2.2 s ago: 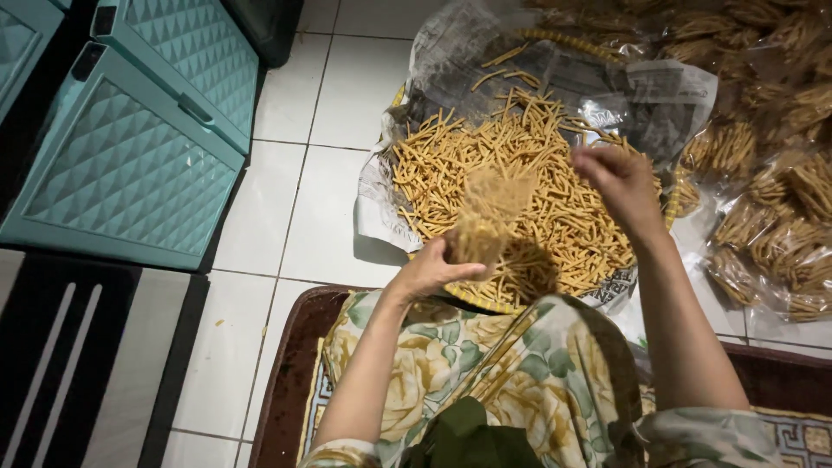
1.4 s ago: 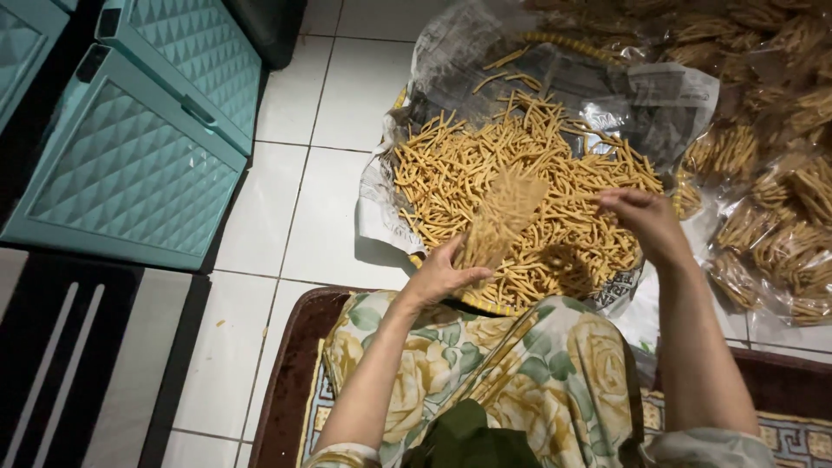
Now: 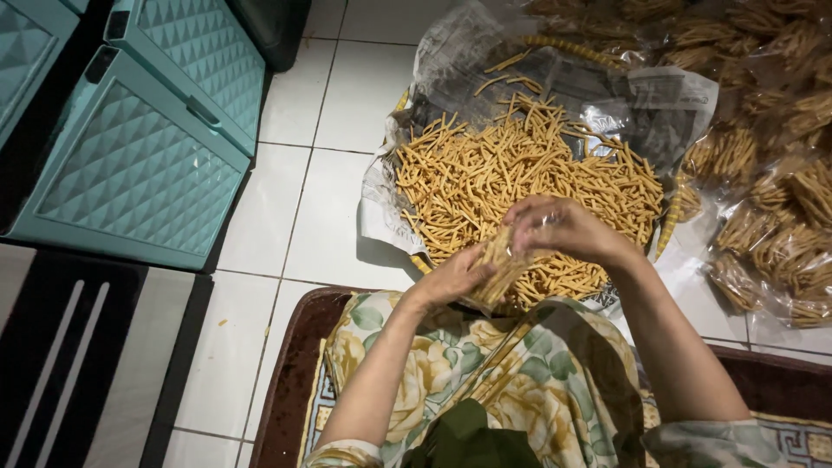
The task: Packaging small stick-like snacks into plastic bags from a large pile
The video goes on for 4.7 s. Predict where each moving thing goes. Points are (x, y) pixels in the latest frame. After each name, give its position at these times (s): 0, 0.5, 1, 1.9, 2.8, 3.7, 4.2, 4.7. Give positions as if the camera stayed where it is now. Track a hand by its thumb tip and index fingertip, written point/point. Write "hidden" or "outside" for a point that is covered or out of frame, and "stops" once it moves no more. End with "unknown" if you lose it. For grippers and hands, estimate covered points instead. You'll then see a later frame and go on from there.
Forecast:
clear plastic bag filled with snack sticks: (503, 264) (498, 243) (486, 240) (506, 240) (500, 269) (498, 273) (506, 254) (517, 256)
pinch of yellow snack sticks: hidden hidden (580, 224) (607, 195) (517, 245) hidden hidden hidden
left hand: (510, 276)/(513, 258) (502, 276)/(492, 248) (485, 278)/(479, 236) (504, 277)/(495, 236) (508, 294)/(505, 259) (506, 287)/(513, 258) (510, 272)/(520, 262) (500, 304)/(506, 269)
right hand: (519, 247)/(512, 245) (583, 171)/(574, 174) (567, 225)/(572, 221) (621, 186)/(615, 178) (525, 240)/(517, 240) (514, 245)/(495, 233) (536, 184)/(539, 179) (533, 196)/(531, 210)

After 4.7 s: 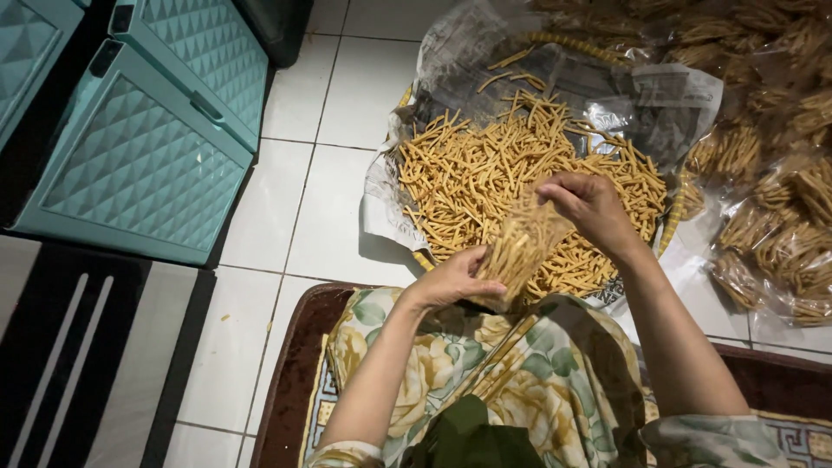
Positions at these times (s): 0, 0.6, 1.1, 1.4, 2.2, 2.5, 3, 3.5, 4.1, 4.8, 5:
clear plastic bag filled with snack sticks: (520, 250) (520, 235) (503, 219) (504, 227) (521, 230) (513, 235) (508, 244) (507, 244) (504, 246) (497, 254) (494, 258)
pinch of yellow snack sticks: hidden hidden (549, 208) (571, 196) (582, 200) (548, 218) hidden hidden hidden hidden hidden
left hand: (503, 298)/(509, 263) (510, 283)/(507, 244) (486, 282)/(477, 233) (485, 278)/(478, 236) (491, 280)/(487, 235) (494, 279)/(490, 235) (503, 283)/(496, 234) (507, 276)/(493, 231) (510, 279)/(497, 233) (505, 283)/(495, 239) (506, 277)/(499, 250)
right hand: (537, 189)/(535, 204) (563, 170)/(555, 190) (537, 208)/(550, 206) (566, 193)/(568, 190) (598, 195)/(603, 187) (561, 219)/(555, 218) (535, 219)/(544, 210) (553, 199)/(536, 203) (522, 219)/(528, 209) (502, 233)/(494, 235) (505, 234)/(495, 233)

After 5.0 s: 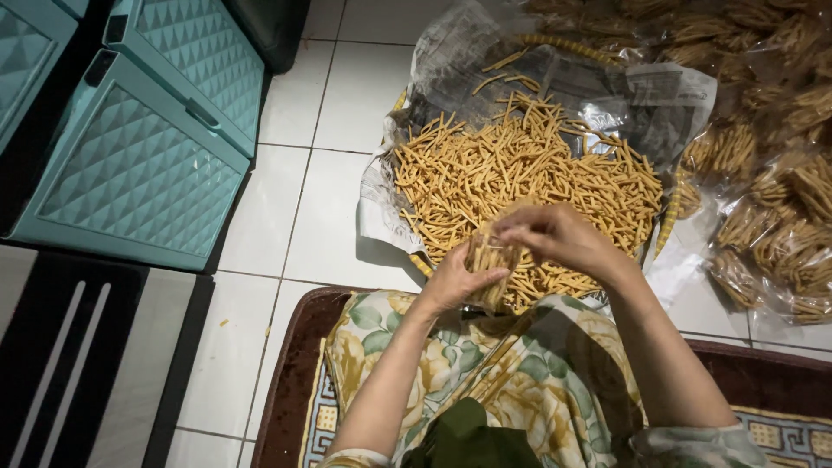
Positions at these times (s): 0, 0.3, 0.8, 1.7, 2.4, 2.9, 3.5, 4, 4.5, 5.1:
clear plastic bag filled with snack sticks: (491, 263) (505, 259) (516, 262) outside hidden hidden hidden hidden hidden hidden
empty clear plastic bag: hidden hidden hidden hidden hidden (650, 313) (520, 362) (501, 356) (494, 367) (483, 370)
left hand: (503, 281)/(496, 255) (506, 292)/(507, 249) (510, 315)/(511, 265) (440, 246)/(448, 234) (439, 254)/(452, 240) (443, 269)/(456, 255) (537, 277)/(547, 253) (506, 323)/(509, 317) (509, 324)/(492, 336) (510, 327)/(496, 325)
right hand: (501, 239)/(491, 238) (520, 206)/(528, 207) (532, 226)/(533, 239) (742, 1)/(715, 9) (707, 309)/(711, 314) (661, 311)/(662, 315) (539, 346)/(538, 312) (514, 323)/(515, 320) (502, 333)/(511, 338) (502, 340)/(515, 344)

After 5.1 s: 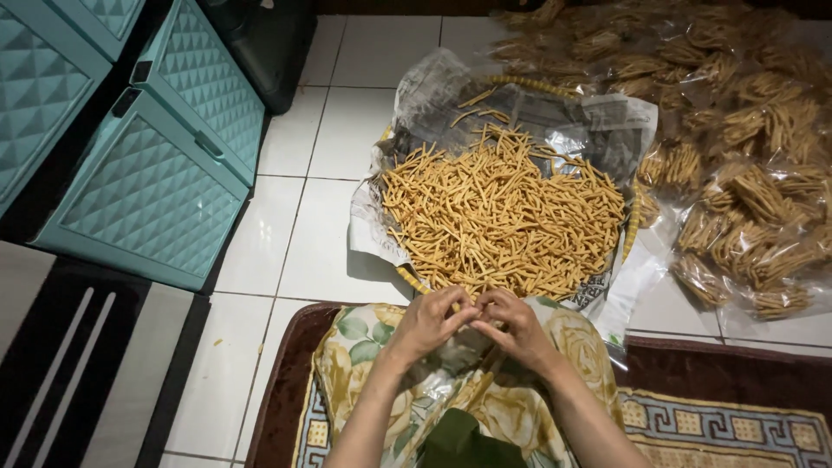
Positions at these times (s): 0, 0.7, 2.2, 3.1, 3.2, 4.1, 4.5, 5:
empty clear plastic bag: (455, 354) (437, 249) (399, 198) (401, 195) (403, 194) (408, 191) stops
left hand: (478, 312)/(467, 312) (419, 235)/(418, 227) (394, 220)/(377, 200) (396, 222)/(382, 202) (396, 222)/(382, 201) (399, 219)/(384, 198) stops
right hand: (471, 323)/(483, 327) (502, 248)/(501, 221) (482, 204)/(486, 199) (515, 222)/(513, 220) (520, 228)/(523, 226) (514, 181)/(492, 161) (508, 188)/(512, 178) (517, 194)/(516, 192)

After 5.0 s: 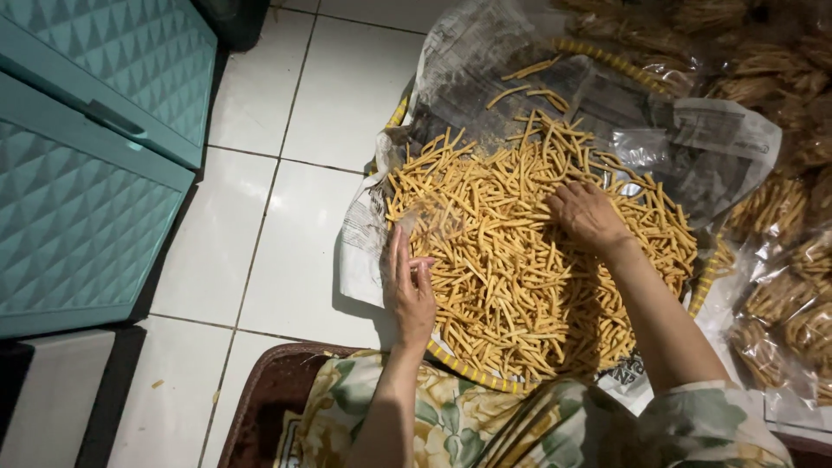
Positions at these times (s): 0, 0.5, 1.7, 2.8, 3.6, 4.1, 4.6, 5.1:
empty clear plastic bag: (433, 225) (432, 224) (430, 228) (461, 242) (496, 263) (628, 333) (541, 252) (523, 262)
handful of yellow snack sticks: (562, 202) (576, 211) (572, 235) (552, 294) (560, 288) (561, 307) (554, 305) (561, 295)
left hand: (419, 262)/(403, 234) (420, 263)/(406, 233) (420, 265)/(408, 237) (487, 287)/(471, 251) (530, 313)/(522, 268) (589, 356)/(629, 349) (536, 297)/(517, 242) (485, 284)/(521, 283)
right hand: (560, 216)/(558, 211) (580, 238)/(581, 207) (557, 265)/(582, 237) (542, 292)/(537, 277) (540, 273)/(537, 264) (549, 274)/(540, 282) (524, 290)/(524, 274) (554, 280)/(549, 273)

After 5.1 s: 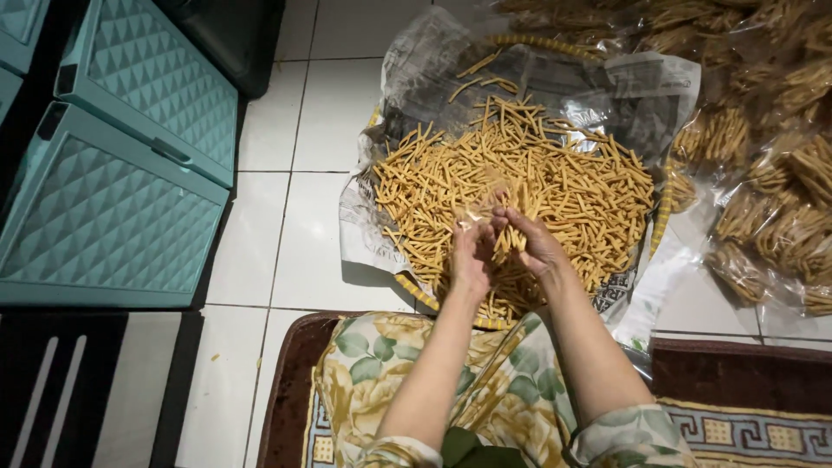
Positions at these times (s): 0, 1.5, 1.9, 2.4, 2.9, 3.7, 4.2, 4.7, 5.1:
empty clear plastic bag: (481, 208) (512, 228) (520, 221) (513, 231) (515, 227) (447, 185) (427, 184) (431, 185) (434, 185)
handful of yellow snack sticks: (514, 227) (531, 289) (524, 279) (518, 283) (517, 285) (570, 145) (569, 127) (580, 116) (572, 150)
left hand: (452, 230)/(483, 226) (525, 247)/(540, 253) (532, 245)/(535, 236) (514, 248)/(519, 232) (516, 252)/(523, 237) (433, 214)/(436, 198) (414, 212)/(416, 202) (416, 216)/(422, 206) (418, 216)/(425, 208)
right hand: (504, 215)/(502, 212) (519, 302)/(520, 285) (502, 302)/(509, 273) (496, 309)/(505, 269) (495, 301)/(501, 294) (584, 155)/(583, 150) (567, 143)/(570, 136) (565, 141)/(576, 137) (567, 166)/(585, 162)

